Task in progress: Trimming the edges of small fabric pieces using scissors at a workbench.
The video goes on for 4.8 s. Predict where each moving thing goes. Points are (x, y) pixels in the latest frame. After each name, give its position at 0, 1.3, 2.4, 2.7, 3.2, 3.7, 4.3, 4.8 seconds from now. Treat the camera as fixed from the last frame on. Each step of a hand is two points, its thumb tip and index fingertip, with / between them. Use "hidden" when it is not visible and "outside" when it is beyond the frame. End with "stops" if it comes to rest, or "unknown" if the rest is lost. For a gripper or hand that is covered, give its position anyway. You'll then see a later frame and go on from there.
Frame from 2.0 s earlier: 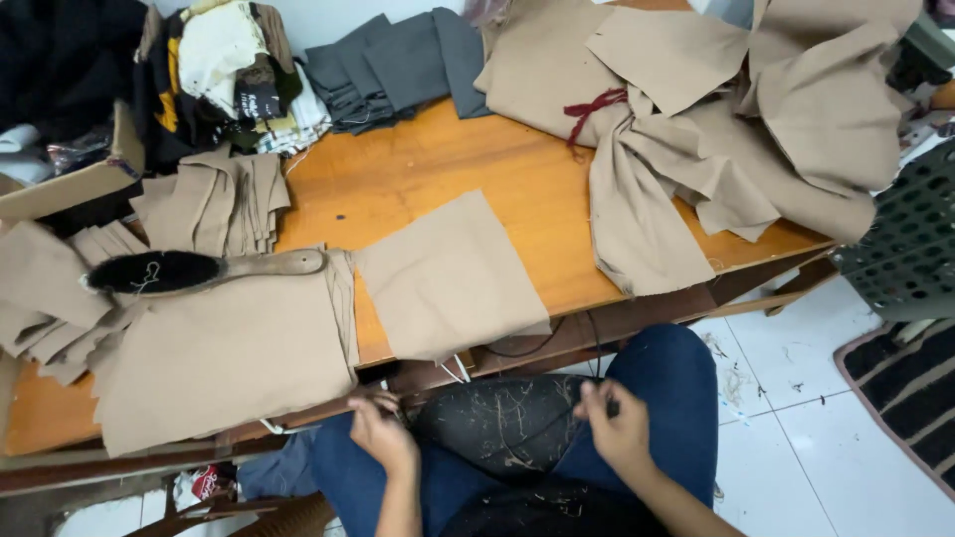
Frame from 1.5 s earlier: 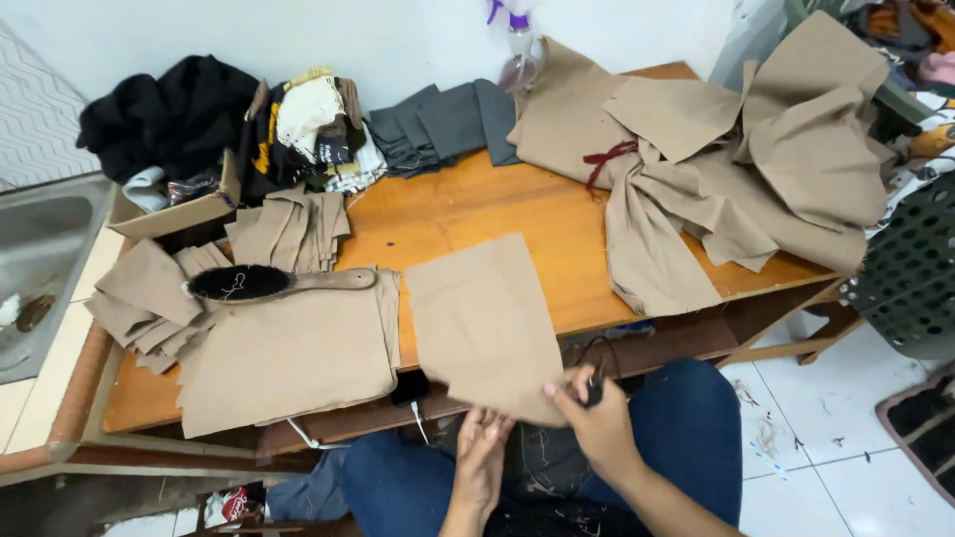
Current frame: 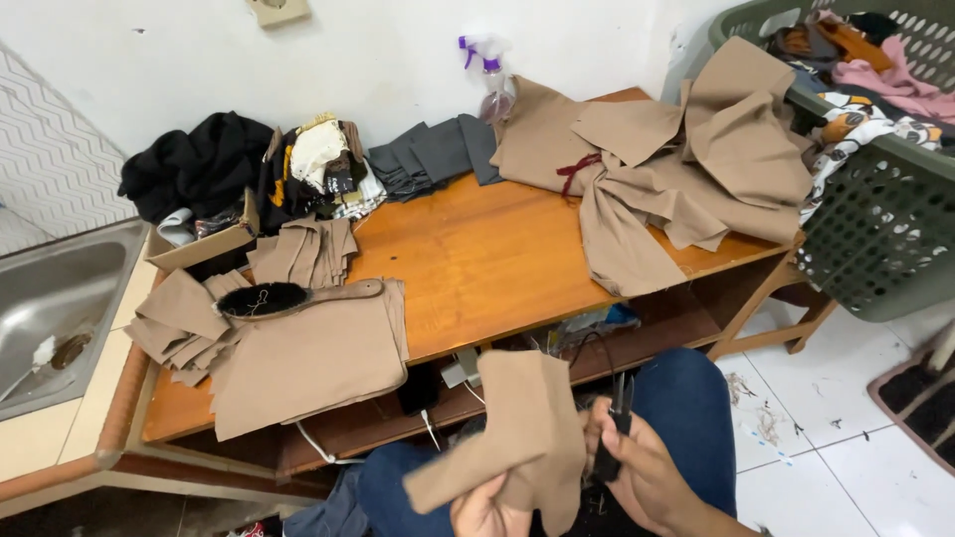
tan fabric piece: (515, 436) (498, 449) (492, 460) (501, 467) (505, 456) stops
black thread snips: (615, 430) (669, 410) (663, 472) (678, 478) outside (644, 533) (644, 527) (640, 524)
left hand: (498, 468)/(482, 432) (457, 481)/(461, 423) (537, 474)/(516, 425) (593, 501)/(558, 429) (578, 494)/(523, 422) (584, 490)/(542, 421) stops
right hand: (600, 423)/(608, 430) (633, 398)/(628, 417) (602, 498)/(658, 505) (627, 503)/(666, 513) (638, 503)/outside (636, 491)/outside stops

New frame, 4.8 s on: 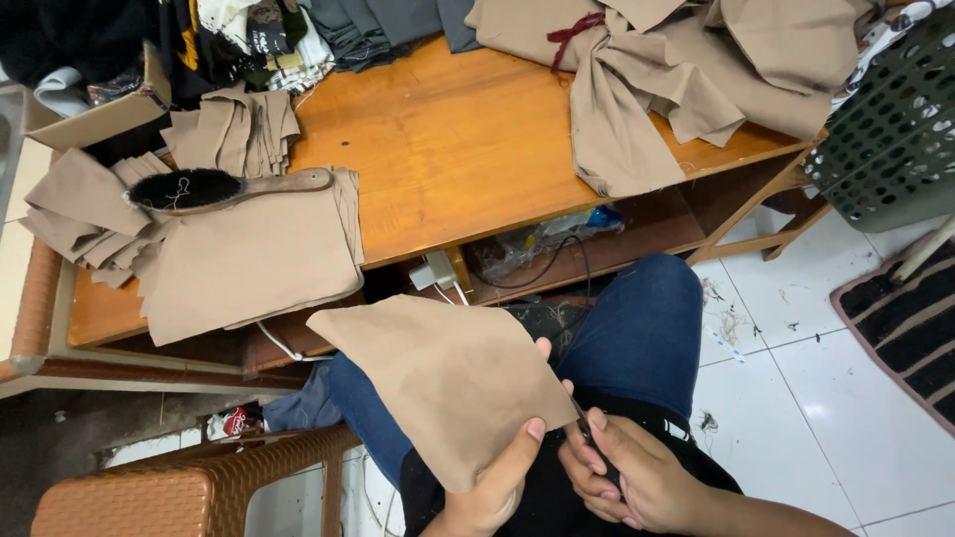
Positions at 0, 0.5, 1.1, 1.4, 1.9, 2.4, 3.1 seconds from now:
left hand: (538, 417)/(500, 342) (541, 419)/(506, 345) (550, 422)/(531, 353) (550, 423)/(531, 355) (549, 419)/(522, 350) (549, 423)/(528, 355) (552, 425)/(541, 362)

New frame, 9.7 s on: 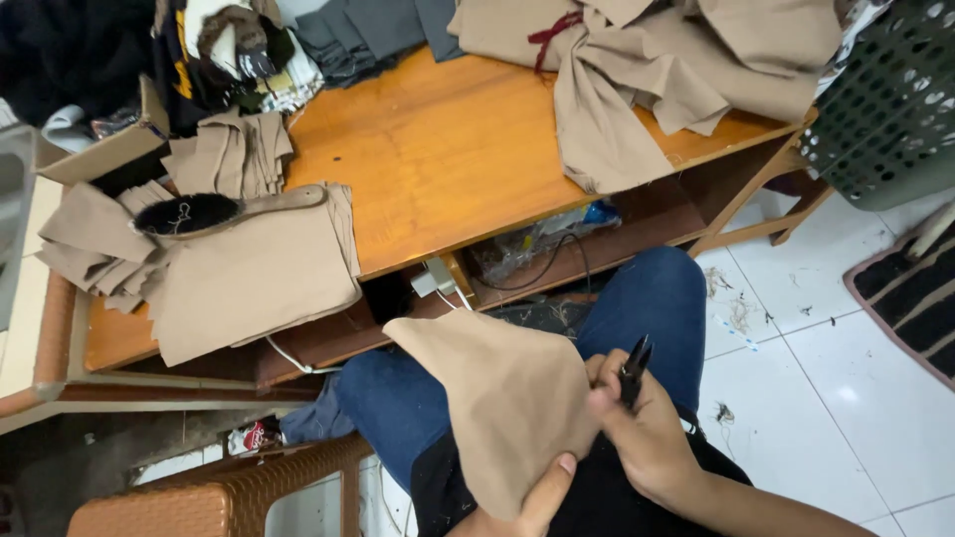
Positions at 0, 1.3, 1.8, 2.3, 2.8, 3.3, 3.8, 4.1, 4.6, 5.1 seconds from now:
tan fabric piece: (507, 400) (501, 509) outside outside (549, 526) outside stops
black thread snips: (633, 373) (629, 488) (642, 504) (660, 519) (658, 506) outside (627, 515) (620, 512) (613, 510) (616, 499)
left hand: (572, 464)/(545, 389) (475, 518)/(495, 487) (469, 513)/(522, 502) (493, 467)/(480, 508) outside/(532, 472) outside/(507, 477) outside/(518, 490) (579, 535)/(525, 486) stops
right hand: (605, 384)/(612, 403) (567, 518)/(616, 512) outside/(637, 532) outside outside (654, 496)/outside (625, 498)/(583, 525) (619, 498)/outside (616, 497)/outside (618, 485)/outside

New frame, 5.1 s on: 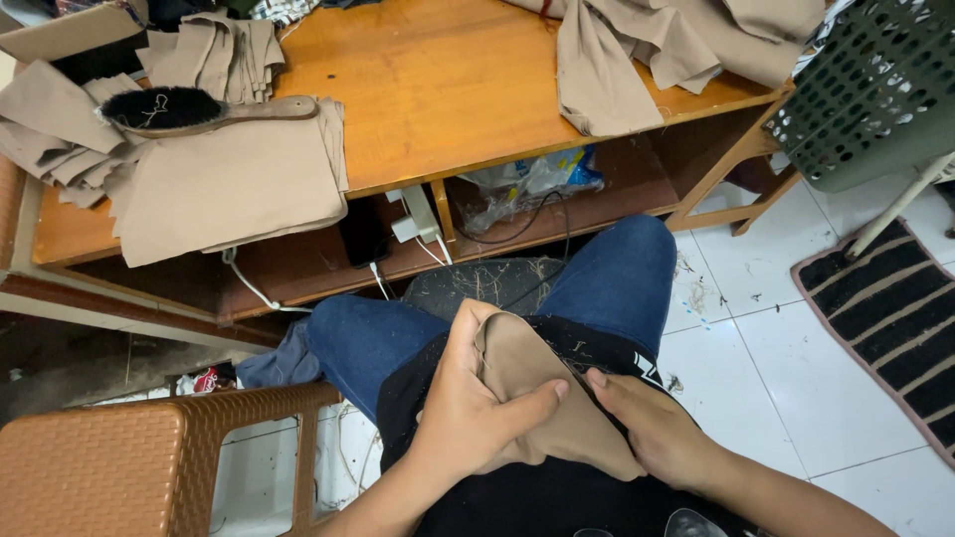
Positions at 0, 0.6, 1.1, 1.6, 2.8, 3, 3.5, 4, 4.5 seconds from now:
tan fabric piece: (539, 394) (538, 393) (537, 393) (546, 405) (547, 406) (547, 406) (548, 409) stops
right hand: (591, 372)/(599, 434) (587, 371)/(596, 438) (588, 371)/(600, 435) (589, 369)/(595, 429) (585, 369)/(609, 429) (585, 370)/(611, 426) (589, 363)/(591, 421) (586, 363)/(609, 433) (597, 365)/(577, 406)

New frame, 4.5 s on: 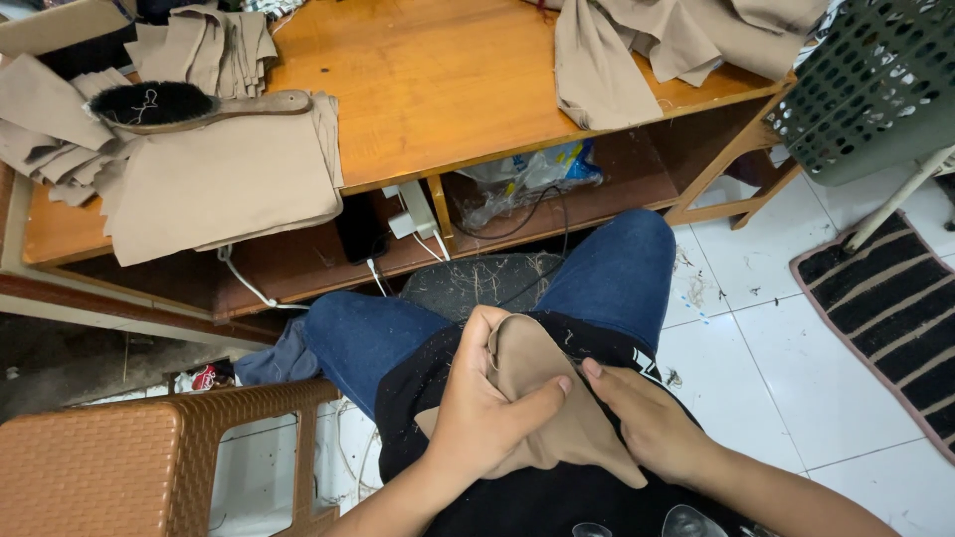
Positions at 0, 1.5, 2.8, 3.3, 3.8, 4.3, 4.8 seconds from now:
left hand: (564, 377)/(529, 346) (575, 385)/(543, 347) (505, 344)/(535, 348) (504, 331)/(483, 374) (493, 326)/(469, 380) (554, 368)/(527, 348) (563, 383)/(527, 360)
right hand: (595, 362)/(576, 403) (586, 356)/(602, 422) (570, 405)/(559, 413) (570, 408)/(600, 423) (576, 402)/(571, 414) (577, 401)/(571, 413) (599, 376)/(551, 377)

